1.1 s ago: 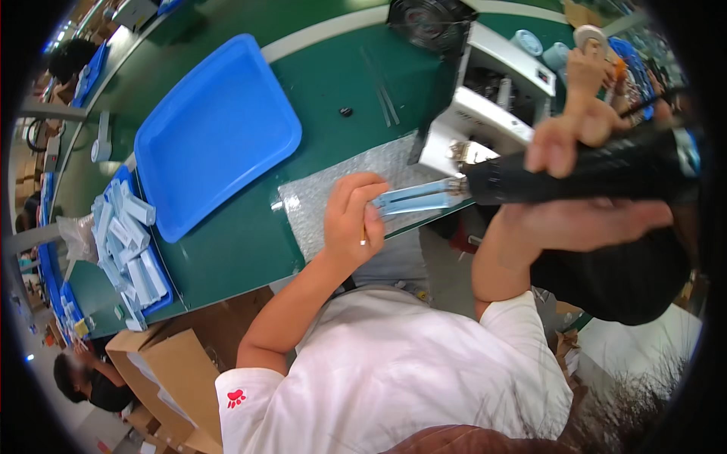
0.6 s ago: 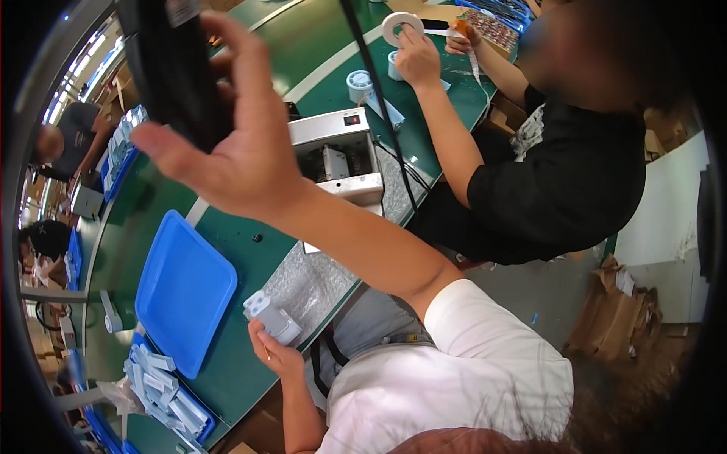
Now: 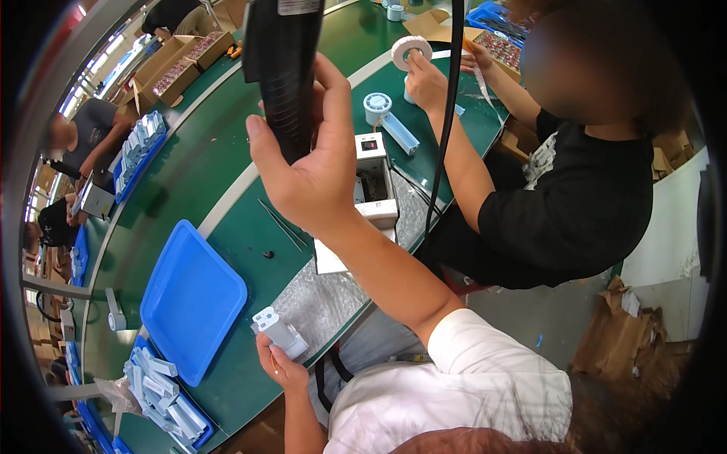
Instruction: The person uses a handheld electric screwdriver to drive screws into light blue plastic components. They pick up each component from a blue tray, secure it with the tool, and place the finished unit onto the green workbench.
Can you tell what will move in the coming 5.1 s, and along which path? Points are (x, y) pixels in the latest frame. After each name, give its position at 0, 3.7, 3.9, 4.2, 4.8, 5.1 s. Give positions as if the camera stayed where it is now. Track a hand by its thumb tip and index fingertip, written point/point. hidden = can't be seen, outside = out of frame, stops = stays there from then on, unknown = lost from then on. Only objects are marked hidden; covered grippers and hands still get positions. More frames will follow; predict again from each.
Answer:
black electric screwdriver: (284, 68) (228, 95) stops
light blue handheld fan housing: (281, 334) hidden (293, 349) (273, 342) (265, 351) (268, 353)
right hand: (252, 127)/(302, 55) outside (172, 360)/(168, 365) (190, 257)/(186, 259) (211, 292)/(207, 289) (215, 292)/(213, 290)

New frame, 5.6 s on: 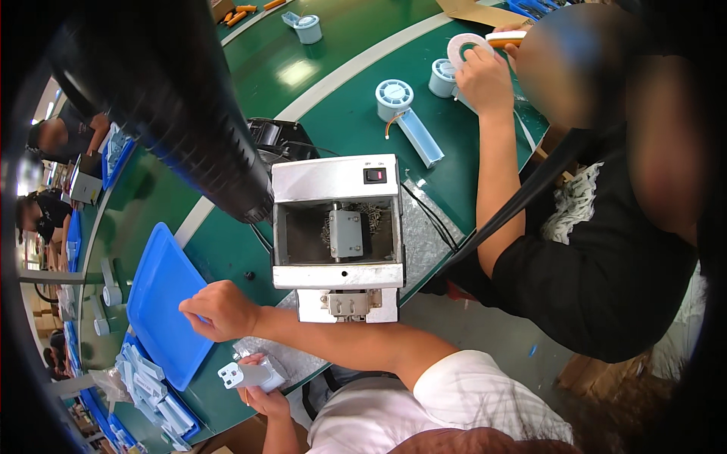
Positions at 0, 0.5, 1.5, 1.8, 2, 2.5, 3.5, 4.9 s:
light blue handheld fan housing: (252, 375) (256, 375) (261, 375) (260, 377) (258, 377) (257, 372) (266, 370) (259, 371)

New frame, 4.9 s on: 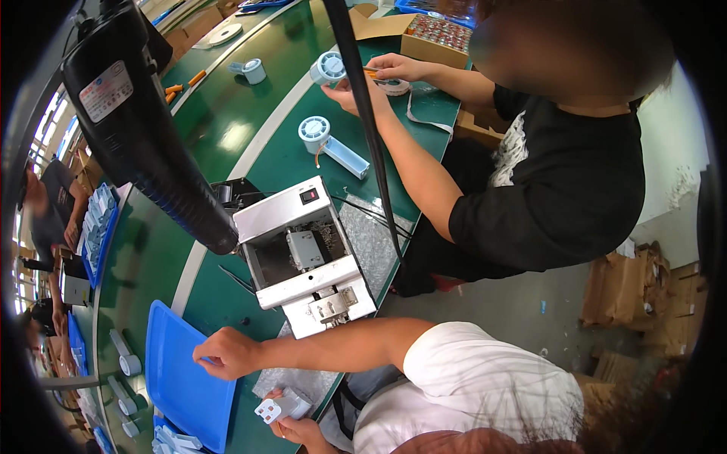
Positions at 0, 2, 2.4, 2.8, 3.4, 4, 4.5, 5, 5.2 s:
black electric screwdriver: (145, 142) (145, 142) (145, 142) (145, 142) (145, 142) (145, 142) (145, 142) (410, 45) (416, 118)
light blue handheld fan housing: (283, 406) (136, 234) (144, 234) stops
light blue handheld fan housing: (126, 355) (126, 355) (126, 355) (125, 335) (151, 388) (212, 413) (286, 359) (291, 357) (300, 358)
left hand: (280, 414)/(274, 396) (138, 238)/(137, 239) (124, 294)/(107, 296) (130, 332)/(125, 340) (148, 401)/(149, 389) (216, 421)/(209, 405) (277, 362)/(283, 348) (285, 365)/(289, 353) (292, 366)/(294, 353)
right hand: (205, 363)/(202, 361) (216, 356)/(210, 355) (215, 356)/(209, 355) (214, 360)/(209, 357) (208, 361)/(206, 359) (194, 366)/(187, 365) (217, 164)/(249, 100) outside (448, 196)/(297, 152)

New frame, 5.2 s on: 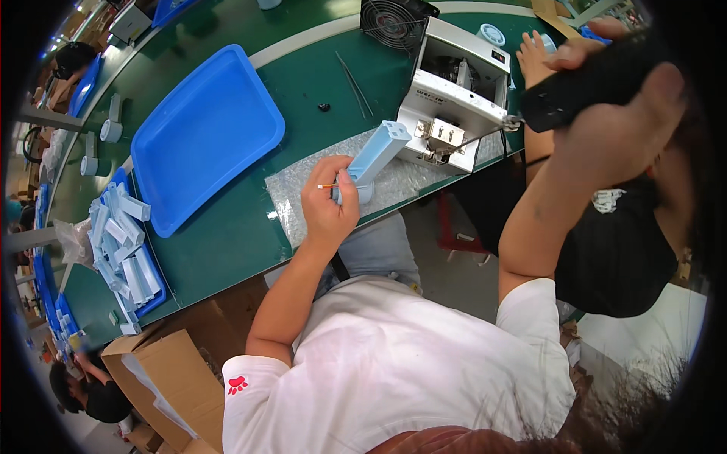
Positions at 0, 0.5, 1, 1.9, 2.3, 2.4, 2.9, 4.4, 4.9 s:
black electric screwdriver: (593, 82) (566, 105) (516, 70) (563, 110) (563, 67) (560, 69) (525, 88) (567, 76) (583, 99)
light blue handheld fan housing: (370, 162) (372, 166) (377, 169) (374, 170) (361, 151) (362, 155) (374, 163) (378, 170) (381, 173)
right hand: (667, 78)/(607, 31) (655, 119)/(547, 55) (629, 103)/(479, 23) (657, 129)/(547, 52) (623, 53)/(532, 25) (625, 71)/(528, 30) (593, 48)/(516, 36) (629, 54)/(536, 24) (662, 128)/(552, 33)

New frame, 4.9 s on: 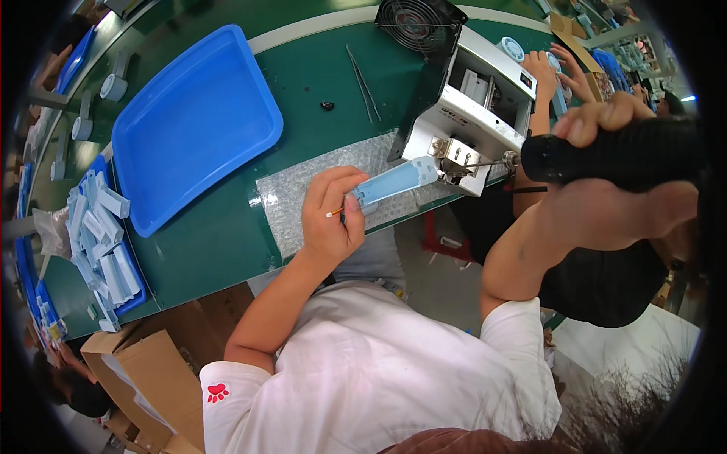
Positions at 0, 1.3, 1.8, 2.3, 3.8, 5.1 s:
black electric screwdriver: (613, 153) (565, 141) (567, 157) (637, 149) (565, 81) (565, 76)
light blue handheld fan housing: (386, 186) (395, 192) (394, 196) (339, 110) (373, 19) (344, 28)
left hand: (351, 195)/(361, 179) (353, 195)/(363, 180) (353, 196)/(364, 182) (307, 125)/(311, 122) unknown
right hand: (690, 235)/(614, 94) (665, 202)/(563, 98) (640, 212)/(555, 103) unknown

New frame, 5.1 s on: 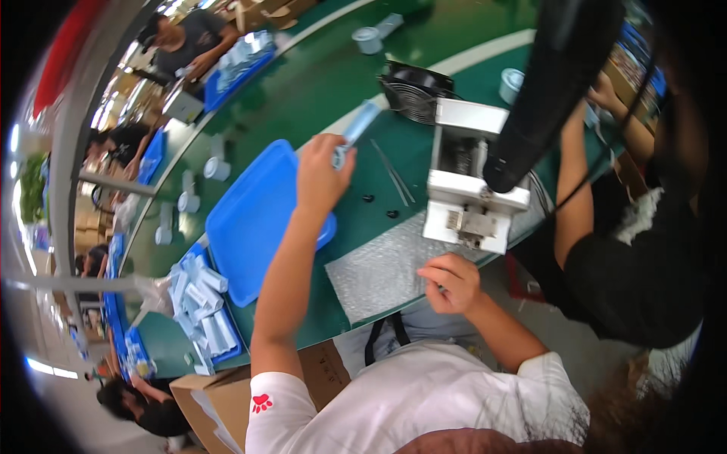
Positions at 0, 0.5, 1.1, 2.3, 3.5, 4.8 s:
black electric screwdriver: (554, 85) (554, 85) (554, 85) (554, 85) (554, 85) (604, 108)
light blue handheld fan housing: (350, 136) (346, 168) (281, 83) (292, 82) stops
light blue handheld fan housing: (216, 160) (216, 160) (216, 160) (216, 155) (354, 249) (404, 250)
left hand: (347, 155)/(338, 144) (344, 180)/(339, 168) (285, 86)/(272, 90) (211, 150)/(209, 155) (335, 261)/(341, 256) (381, 266)/(380, 253)
right hand: (433, 276)/(423, 273) (426, 273)/(419, 267) (420, 279)/(411, 271) (413, 277)/(409, 269) (382, 301)/(382, 248) (639, 228)/(528, 113)

